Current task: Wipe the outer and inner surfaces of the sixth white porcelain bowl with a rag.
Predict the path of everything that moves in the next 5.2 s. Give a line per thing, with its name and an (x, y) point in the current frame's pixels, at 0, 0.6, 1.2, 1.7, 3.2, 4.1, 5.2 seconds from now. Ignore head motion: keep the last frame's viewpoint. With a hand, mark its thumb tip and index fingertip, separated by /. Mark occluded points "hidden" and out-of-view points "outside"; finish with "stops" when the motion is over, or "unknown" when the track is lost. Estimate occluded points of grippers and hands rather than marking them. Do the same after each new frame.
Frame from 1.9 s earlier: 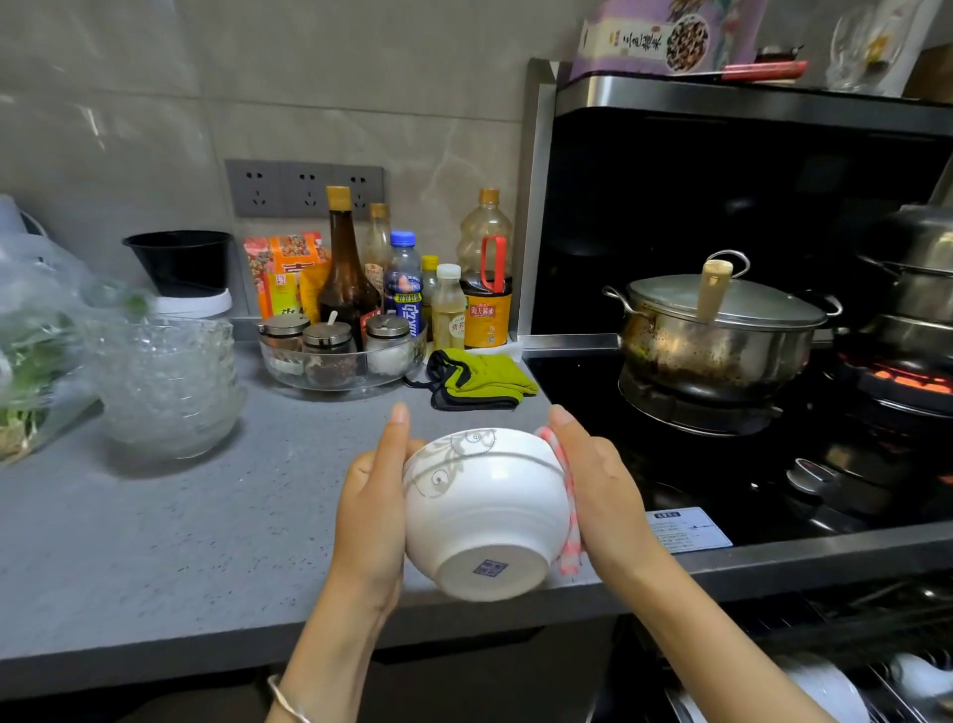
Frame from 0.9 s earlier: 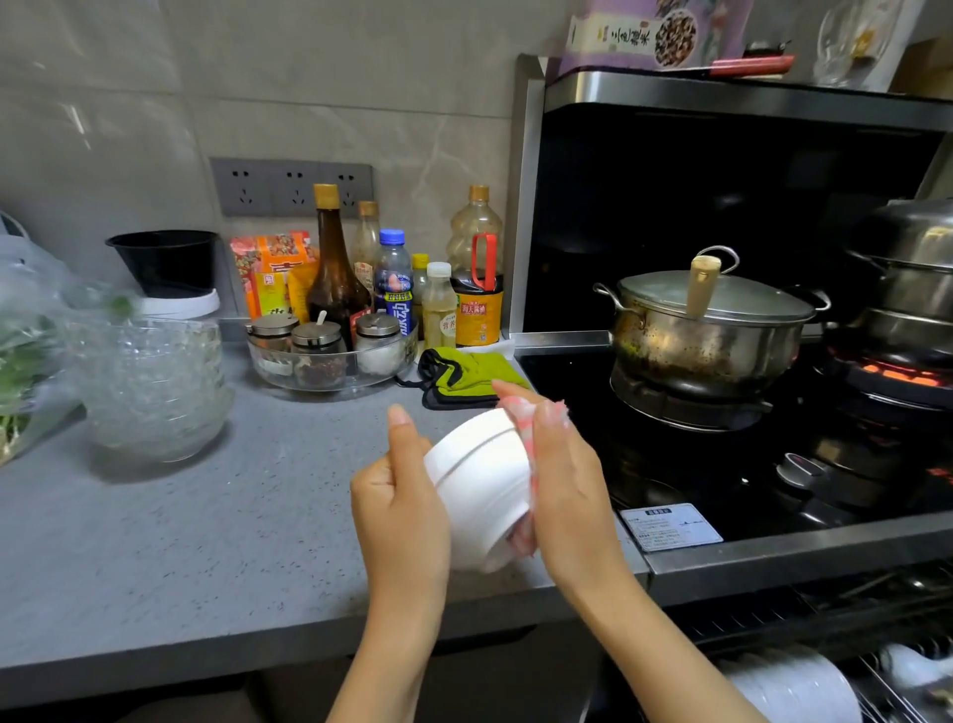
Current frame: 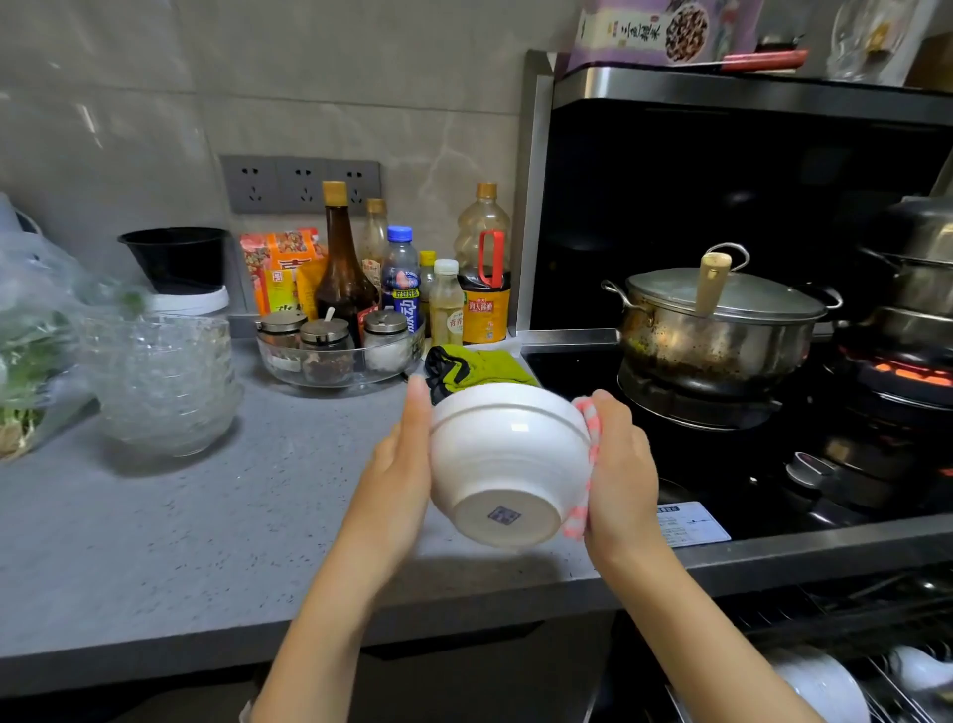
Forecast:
white porcelain bowl: (509, 464) (503, 474) (483, 479) (500, 468) (496, 478) (493, 473) (463, 491)
pink and white striped rag: (585, 465) (542, 490) (502, 514) (498, 504) (492, 507) (489, 497) (485, 501)
left hand: (418, 370)/(482, 419) (479, 481)/(496, 449) (433, 452)/(452, 442) (463, 464)/(463, 434) (455, 453)/(468, 432) (457, 459)/(461, 439) (419, 443)/(442, 433)
right hand: (594, 389)/(580, 462) (530, 444)/(538, 511) (478, 590)/(449, 519) (483, 565)/(449, 522) (475, 550)/(444, 531) (464, 550)/(437, 517) (458, 566)/(453, 535)

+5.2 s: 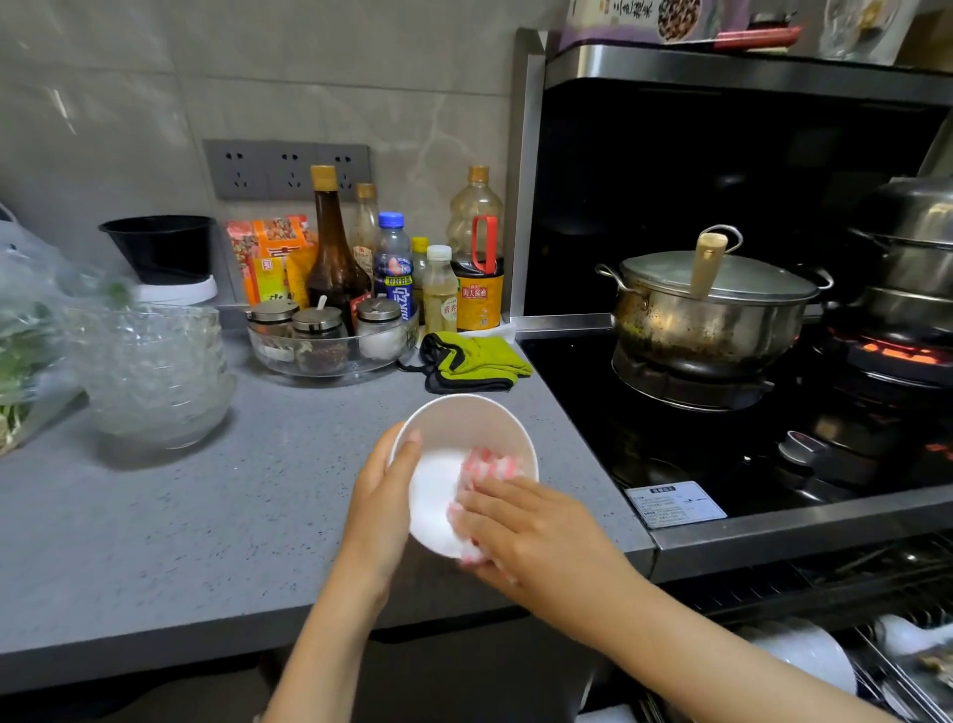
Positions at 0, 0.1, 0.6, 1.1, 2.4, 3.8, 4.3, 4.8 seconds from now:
white porcelain bowl: (465, 476) (471, 479) (473, 502) (493, 516) (490, 439) (450, 433) (450, 421) (436, 422)
pink and white striped rag: (485, 484) (496, 485) (506, 483) (490, 530) (497, 493) (490, 380) (498, 392) (494, 393)
left hand: (419, 429)/(441, 418) (426, 428)/(446, 415) (437, 440)/(463, 435) (461, 450)/(482, 450) (396, 393)/(442, 378) (389, 394)/(433, 389) (385, 381)/(422, 375) (373, 371)/(411, 375)
right hand: (461, 550)/(455, 520) (471, 550)/(471, 517) (503, 557)/(493, 515) (475, 626)/(465, 545) (475, 495)/(489, 514) (470, 430)/(450, 380) (499, 428)/(473, 388) (504, 420)/(480, 374)

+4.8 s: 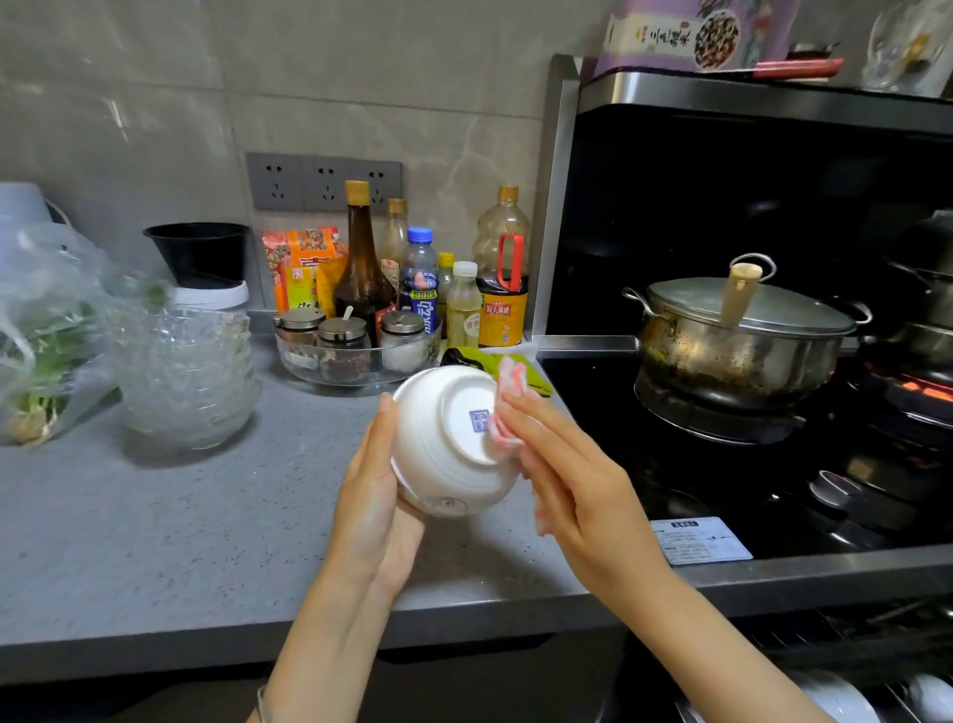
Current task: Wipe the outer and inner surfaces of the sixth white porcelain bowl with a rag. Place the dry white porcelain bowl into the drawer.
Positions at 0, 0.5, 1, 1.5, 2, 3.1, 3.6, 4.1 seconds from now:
white porcelain bowl: (456, 441) (436, 469) (712, 532) outside (951, 713) (878, 716) (884, 722) (884, 722)
pink and white striped rag: (514, 414) (552, 508) (536, 508) stops
left hand: (396, 388)/(433, 392) (378, 430)/(414, 418) (645, 482)/(700, 488) (912, 645)/(927, 675) outside/(854, 673) outside/(857, 712) outside/(853, 708) outside
right hand: (525, 445)/(503, 397) (551, 520)/(551, 457) (780, 554)/(735, 492) outside outside/(942, 656) (857, 694)/(851, 686) (890, 700)/(891, 700) outside

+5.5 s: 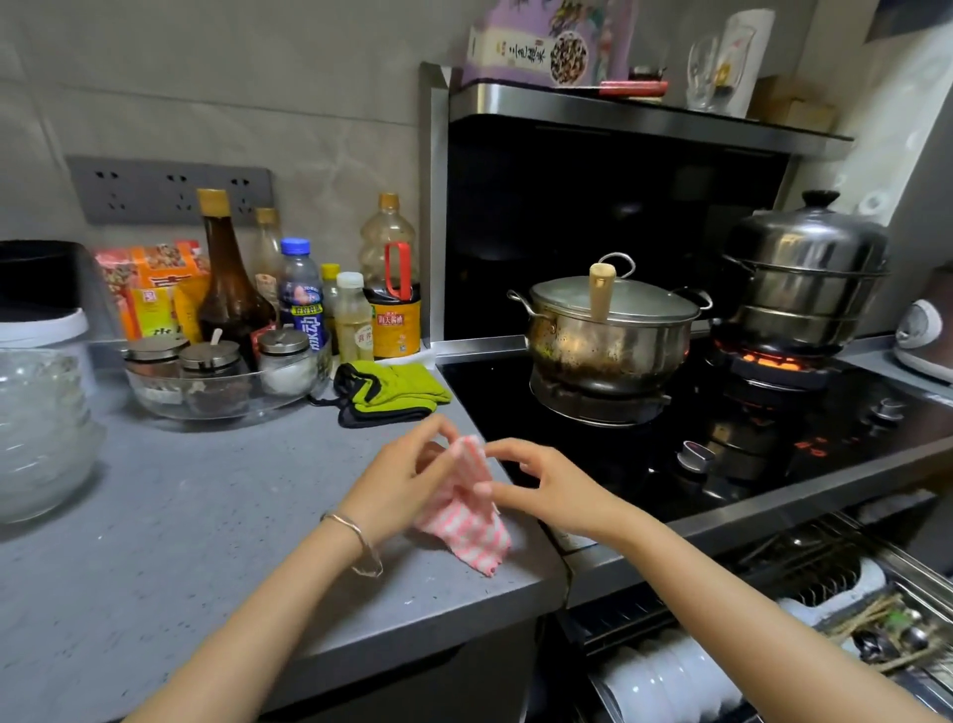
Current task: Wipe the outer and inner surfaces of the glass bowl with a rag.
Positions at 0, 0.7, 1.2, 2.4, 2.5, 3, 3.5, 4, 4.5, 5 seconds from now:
pink and white striped rag: (465, 504) (447, 453) (456, 433) (455, 381) (453, 376) (461, 377) (490, 516) (489, 504) (484, 491) (372, 497)
left hand: (467, 446)/(461, 455) (433, 374)/(437, 376) (459, 358)/(445, 340) (402, 363)/(442, 361) (386, 332)/(434, 332) (431, 326)/(444, 325) (452, 501)/(449, 501) (460, 466)/(453, 452) (464, 491)/(457, 493) (413, 400)/(415, 412)
right hand: (472, 491)/(466, 457) (464, 400)/(460, 395) (495, 350)/(479, 352) (465, 262)/(459, 295) (465, 264)/(453, 287) (498, 327)/(487, 328) (519, 496)/(514, 507) (511, 469)/(518, 453) (482, 529)/(480, 507) (381, 473)/(361, 475)

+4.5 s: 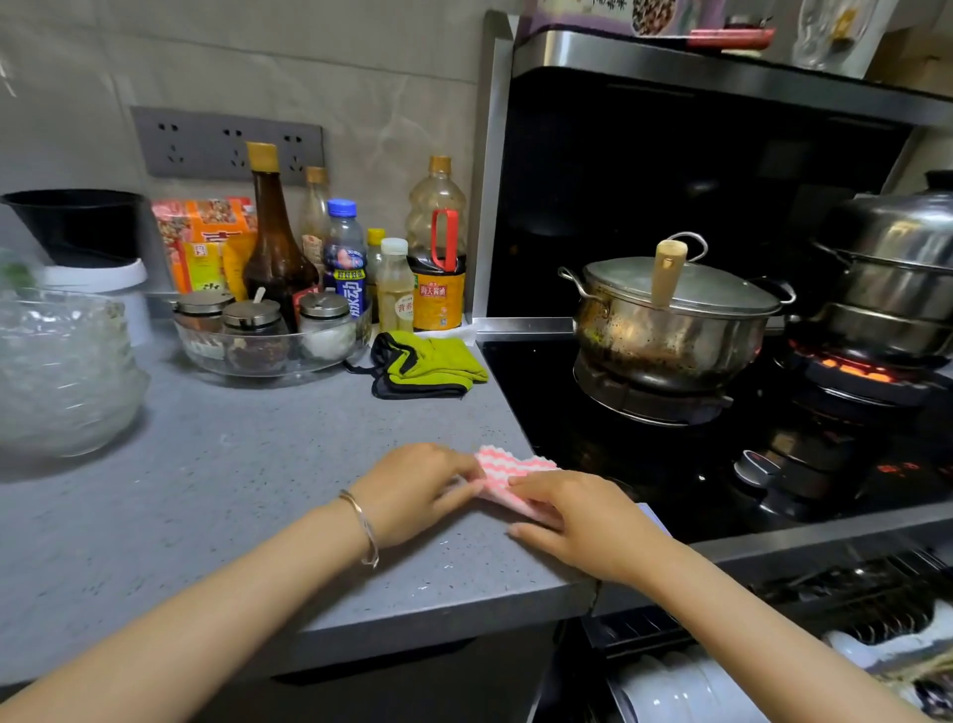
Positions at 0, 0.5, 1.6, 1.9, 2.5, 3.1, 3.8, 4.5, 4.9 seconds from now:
pink and white striped rag: (514, 480) (383, 479) (179, 417) (205, 410) (400, 308) (472, 418) (409, 457) (504, 496) (402, 530)
clear patterned glass bowl: (48, 337) (48, 337) (80, 335) (56, 287) (363, 378) (462, 454) (430, 487) (459, 540) (410, 544)
left hand: (492, 480)/(485, 479) (441, 378)/(443, 391) outside/(11, 333) outside (288, 306)/(281, 355) (376, 365)/(418, 441) (343, 423)/(415, 484) (371, 437)/(392, 556) (337, 457)/(370, 564)
right hand: (507, 522)/(508, 497) (400, 454)/(380, 453) (151, 403)/(147, 402) (181, 394)/(174, 392) (389, 278)/(365, 273) (478, 365)/(436, 339) (413, 409)/(380, 382) (466, 409)/(512, 510) (399, 510)/(366, 436)

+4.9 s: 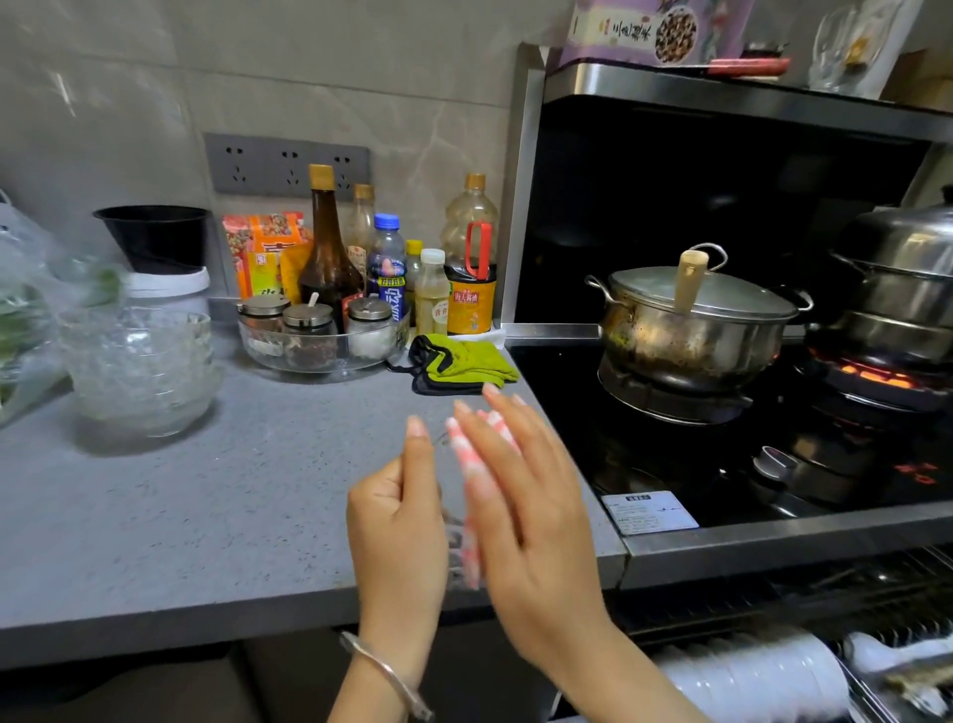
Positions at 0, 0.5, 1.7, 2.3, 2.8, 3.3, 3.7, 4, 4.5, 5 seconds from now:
pink and white striped rag: (476, 480) (465, 437) (472, 476) (473, 480) (553, 483) (519, 472) (501, 469) (462, 435) (568, 471) (554, 461)
clear patterned glass bowl: (462, 514) hidden (454, 515) (459, 507) (478, 515) (476, 516) (471, 506) (450, 502) (488, 508) (504, 517)
left hand: (424, 422)/(443, 514) (438, 427)/(484, 502) (412, 422)/(450, 512) (409, 424)/(441, 518) (398, 433)/(444, 496) (421, 408)/(421, 501) (410, 422)/(438, 512) (418, 412)/(460, 505) (407, 411)/(445, 490) (465, 407)/(428, 511)
right hand: (476, 463)/(445, 407) (463, 445)/(437, 408) (473, 466)/(448, 405) (473, 432)/(439, 403) (523, 411)/(511, 474) (526, 419)/(472, 415) (513, 430)/(472, 393) (455, 435)/(431, 400) (545, 408)/(547, 486) (551, 400)/(513, 465)

